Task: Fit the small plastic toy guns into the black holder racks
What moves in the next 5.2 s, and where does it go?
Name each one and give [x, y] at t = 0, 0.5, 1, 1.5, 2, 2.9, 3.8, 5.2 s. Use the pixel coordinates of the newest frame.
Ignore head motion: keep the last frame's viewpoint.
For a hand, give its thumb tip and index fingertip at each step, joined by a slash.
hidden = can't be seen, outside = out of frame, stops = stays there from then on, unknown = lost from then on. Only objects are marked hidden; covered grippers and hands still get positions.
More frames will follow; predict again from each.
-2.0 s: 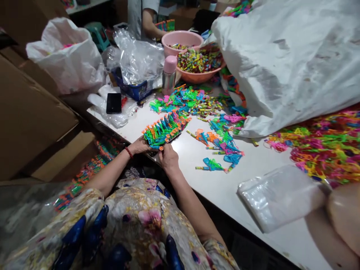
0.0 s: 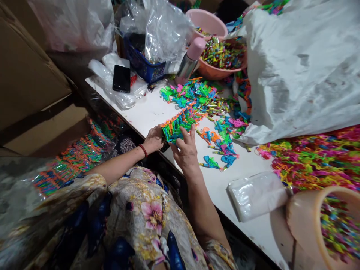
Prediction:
black holder rack filled with toy guns: [181, 124] [184, 121] [185, 122] [187, 118] [185, 118] [188, 119] [195, 115] [200, 110]
left hand: [166, 137]/[168, 127] [167, 139]/[172, 136] [170, 133]/[166, 137] [172, 132]/[180, 122] [172, 137]/[177, 113] [177, 141]/[179, 113] [184, 138]/[194, 125] [205, 137]/[198, 114]
right hand: [171, 143]/[173, 147] [172, 139]/[174, 142] [174, 138]/[175, 141] [175, 134]/[178, 127] [174, 136]/[179, 131] [182, 140]/[180, 136] [180, 136]/[180, 134] [181, 134]/[180, 128]

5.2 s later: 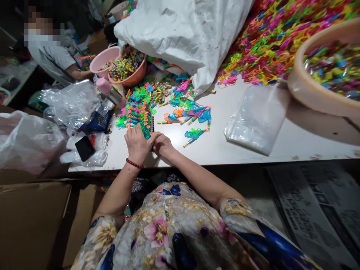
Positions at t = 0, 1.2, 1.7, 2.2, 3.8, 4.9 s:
black holder rack filled with toy guns: [140, 119] [140, 124] [146, 125] [161, 125] [164, 123] [159, 121]
green and blue toy gun: [194, 135] [194, 135] [194, 136] [203, 133] hidden [176, 124]
left hand: [158, 133]/[141, 123] [123, 135]/[118, 127] [147, 142]/[147, 145] [176, 157]/[179, 156] [174, 128]/[176, 124] [171, 130]/[181, 114]
right hand: [154, 141]/[150, 138] [165, 146]/[163, 143] [191, 146]/[194, 146] [206, 141]/[205, 140] unknown

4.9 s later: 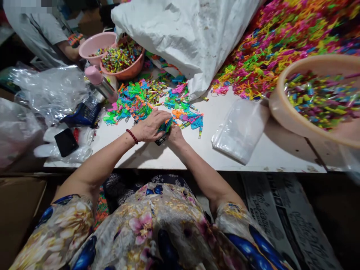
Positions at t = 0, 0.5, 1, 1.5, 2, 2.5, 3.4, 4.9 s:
black holder rack filled with toy guns: [151, 121] [148, 119] [146, 119] [147, 120] [138, 125] [132, 124] stops
pink and blue toy gun: hidden hidden [192, 117] [192, 117] [190, 121] [184, 122] [159, 137] hidden
green and blue toy gun: hidden hidden hidden hidden hidden [188, 120] [188, 120] [168, 122]
left hand: [162, 132]/[173, 118] [164, 137]/[177, 124] [163, 132]/[172, 124] [167, 127]/[172, 119] [169, 135]/[167, 126] [167, 130]/[164, 128] [165, 125]/[166, 130] [160, 133]/[159, 133]

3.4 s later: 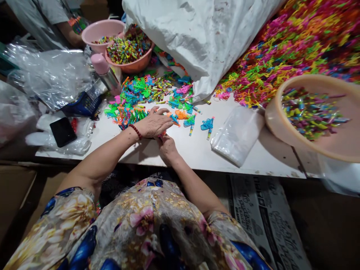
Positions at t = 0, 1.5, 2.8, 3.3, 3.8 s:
black holder rack filled with toy guns: [135, 120] [138, 118] [153, 121] [147, 118] [140, 116]
green and blue toy gun: [190, 122] [173, 121] [172, 123] [164, 120] [163, 122]
left hand: [172, 123]/[171, 129] [166, 131]/[164, 131] [168, 129]/[167, 130] [168, 130]/[166, 129] [167, 129]/[168, 123]
right hand: [155, 137]/[154, 137] [168, 126]/[168, 119] [168, 131]/[166, 127] [160, 126]/[157, 123] [160, 128]/[160, 127]

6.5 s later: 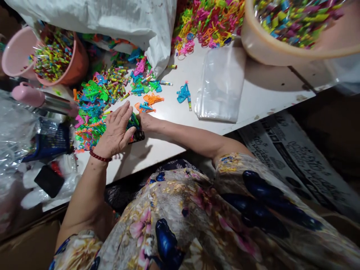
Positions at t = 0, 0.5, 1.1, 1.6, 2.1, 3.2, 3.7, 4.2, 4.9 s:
black holder rack filled with toy guns: [106, 133] [103, 134] [100, 139] [99, 144] [100, 144] [99, 149] [92, 148] [92, 144] [90, 141]
blue toy gun: [184, 94] [184, 94] [184, 94] [184, 94] [184, 94] [184, 94] [184, 94] [176, 100] [138, 141]
left hand: [135, 129]/[135, 107] [136, 129]/[136, 108] [130, 136]/[134, 116] [133, 136]/[123, 128] [127, 140]/[121, 125] [134, 140]/[137, 127] [134, 146]/[135, 133] [129, 142]/[129, 129] [127, 140]/[127, 125]
right hand: [133, 126]/[134, 128] [134, 127]/[136, 129] [134, 134]/[131, 133] [136, 136]/[132, 133] unknown

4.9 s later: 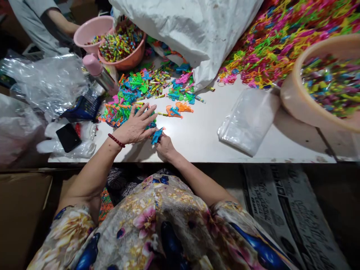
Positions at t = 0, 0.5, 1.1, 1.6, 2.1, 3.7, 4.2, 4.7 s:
black holder rack filled with toy guns: [125, 117] [124, 118] [124, 118] [124, 118] [126, 117] [134, 121] stops
blue toy gun: [157, 137] [152, 133] [158, 133] [153, 131] [156, 132] [158, 156] [146, 158] [142, 162]
left hand: [154, 130]/[159, 117] [151, 126]/[159, 117] [152, 135]/[158, 124] [152, 134]/[159, 122] [152, 134]/[154, 130] [155, 146]/[157, 142] [145, 140]/[143, 142] [139, 152]/[133, 152]
right hand: [155, 140]/[151, 134] [151, 138]/[149, 135] [153, 140]/[153, 140] [150, 139]/[147, 139] [148, 137]/[145, 139] [149, 137]/[148, 139] [148, 136]/[148, 136] [147, 135]/[148, 134]

